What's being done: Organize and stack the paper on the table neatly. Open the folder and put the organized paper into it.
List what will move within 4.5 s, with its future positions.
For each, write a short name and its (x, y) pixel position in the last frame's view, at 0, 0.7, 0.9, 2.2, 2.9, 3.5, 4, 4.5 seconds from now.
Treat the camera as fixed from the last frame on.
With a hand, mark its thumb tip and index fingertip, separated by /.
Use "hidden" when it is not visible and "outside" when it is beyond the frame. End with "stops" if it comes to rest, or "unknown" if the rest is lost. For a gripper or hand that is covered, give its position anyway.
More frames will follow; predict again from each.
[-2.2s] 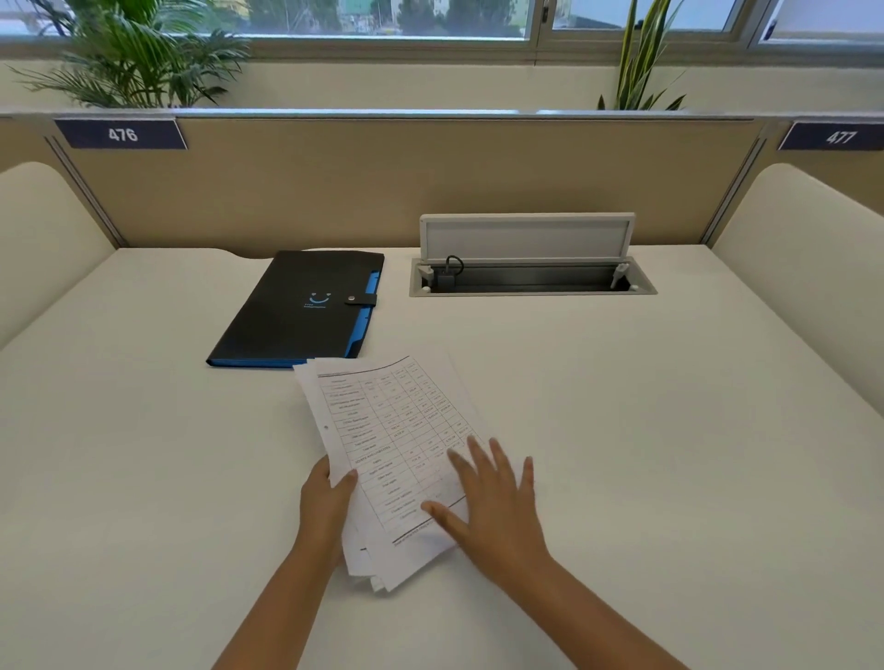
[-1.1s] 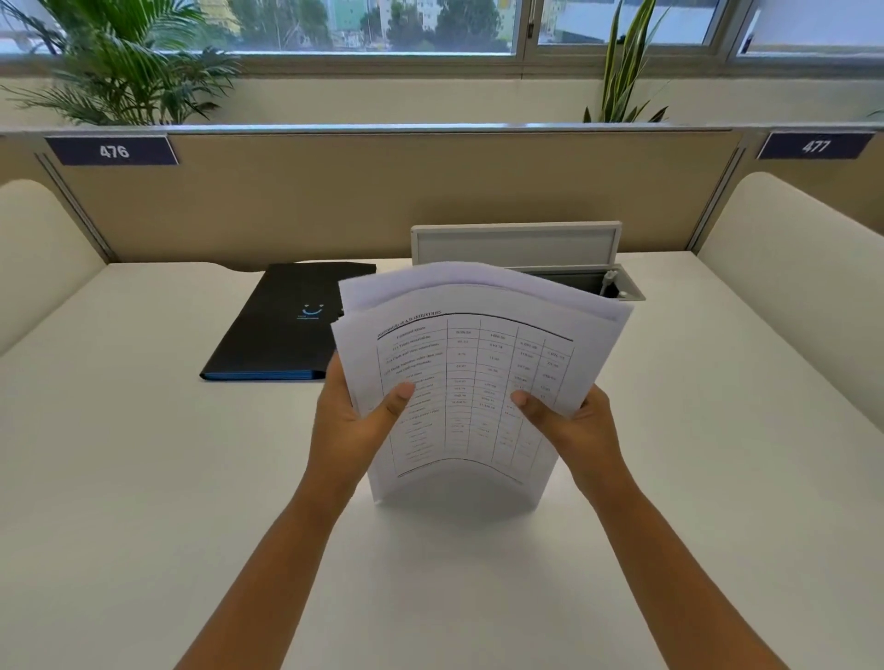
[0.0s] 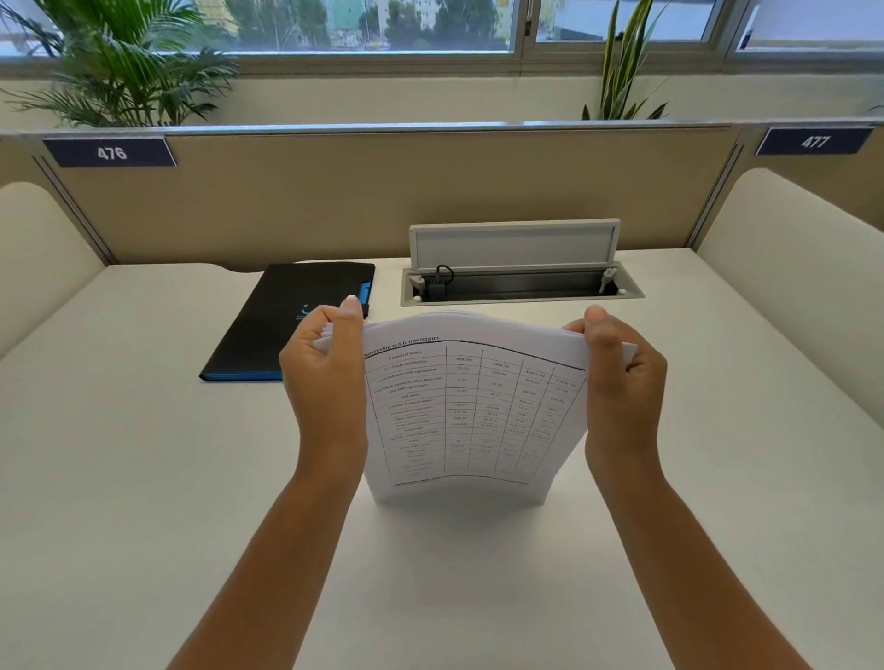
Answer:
stack of printed white papers: (470, 405) (469, 397) (467, 392) (458, 401) (483, 404) (544, 370) (551, 369) (552, 372)
black and blue smiley folder: (283, 315) (283, 315) (283, 315) (283, 315) (283, 315) (283, 315) (303, 308) (340, 366)
left hand: (338, 296)/(361, 335) (402, 395)/(389, 366) (413, 426)/(398, 397) (428, 448)/(421, 436) (395, 444)/(384, 459) (317, 404)/(311, 386) (319, 396)/(311, 377) (391, 456)/(389, 476)
right hand: (597, 317)/(564, 348) (595, 390)/(561, 365) (545, 427)/(551, 399) (509, 456)/(523, 494) (544, 462)/(536, 475) (596, 431)/(590, 442) (603, 414)/(597, 451) (587, 436)/(594, 482)

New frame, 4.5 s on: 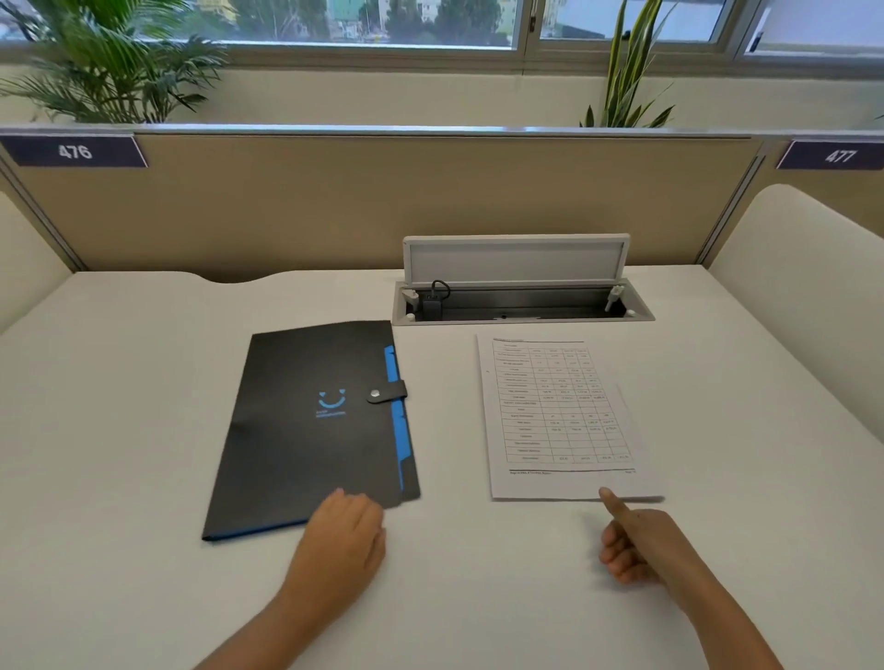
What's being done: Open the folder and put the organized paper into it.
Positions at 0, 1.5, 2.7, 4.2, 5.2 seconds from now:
stack of printed white papers: (557, 410) (557, 410) (557, 410) (551, 407) (581, 400)
black and blue smiley folder: (315, 419) (378, 527) (379, 532) (383, 526) (370, 523)
left hand: (375, 514)/(373, 533) (421, 556)/(429, 541) (422, 562)/(432, 543) (423, 568)/(432, 542) (468, 564)/(448, 494)
right hand: (596, 489)/(604, 544) (454, 512)/(449, 475) (448, 539)/(444, 504) (583, 446)/(640, 447) (643, 498)/(632, 460)

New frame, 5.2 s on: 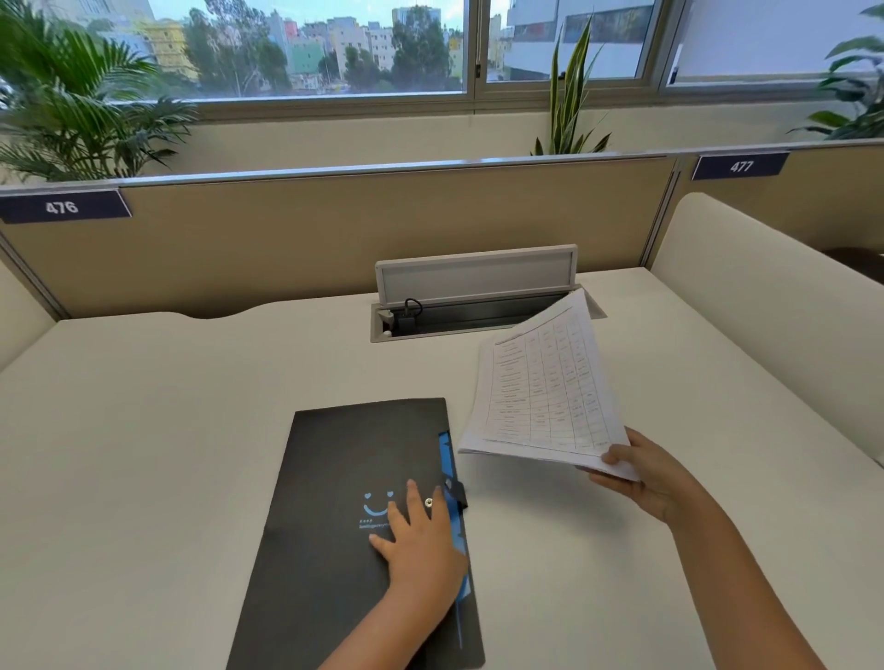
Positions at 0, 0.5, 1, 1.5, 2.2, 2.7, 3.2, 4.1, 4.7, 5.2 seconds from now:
stack of printed white papers: (543, 387) (520, 387) (486, 453) (452, 452) (469, 536) hidden hidden hidden hidden hidden
black and blue smiley folder: (363, 517) (351, 513) (343, 511) (351, 509) (381, 514) (378, 506) (382, 515) (390, 510) stops
left hand: (455, 541)/(432, 482) (397, 488)/(398, 442) (378, 460)/(377, 424) (377, 446)/(369, 412) (436, 470)/(413, 438) (326, 523)/(293, 521) (270, 538)/(282, 517) (308, 541)/(294, 510) (307, 543)/(292, 513) (387, 594)/(367, 564)
right hand: (601, 463)/(589, 432) (597, 457)/(581, 425) (591, 491)/(561, 460) (525, 485)/(500, 441) (429, 544)/(429, 534) (446, 547)/(436, 550) (469, 549)/(462, 551) (465, 503)/(440, 451) (450, 494)/(439, 453) (463, 512)/(475, 458)

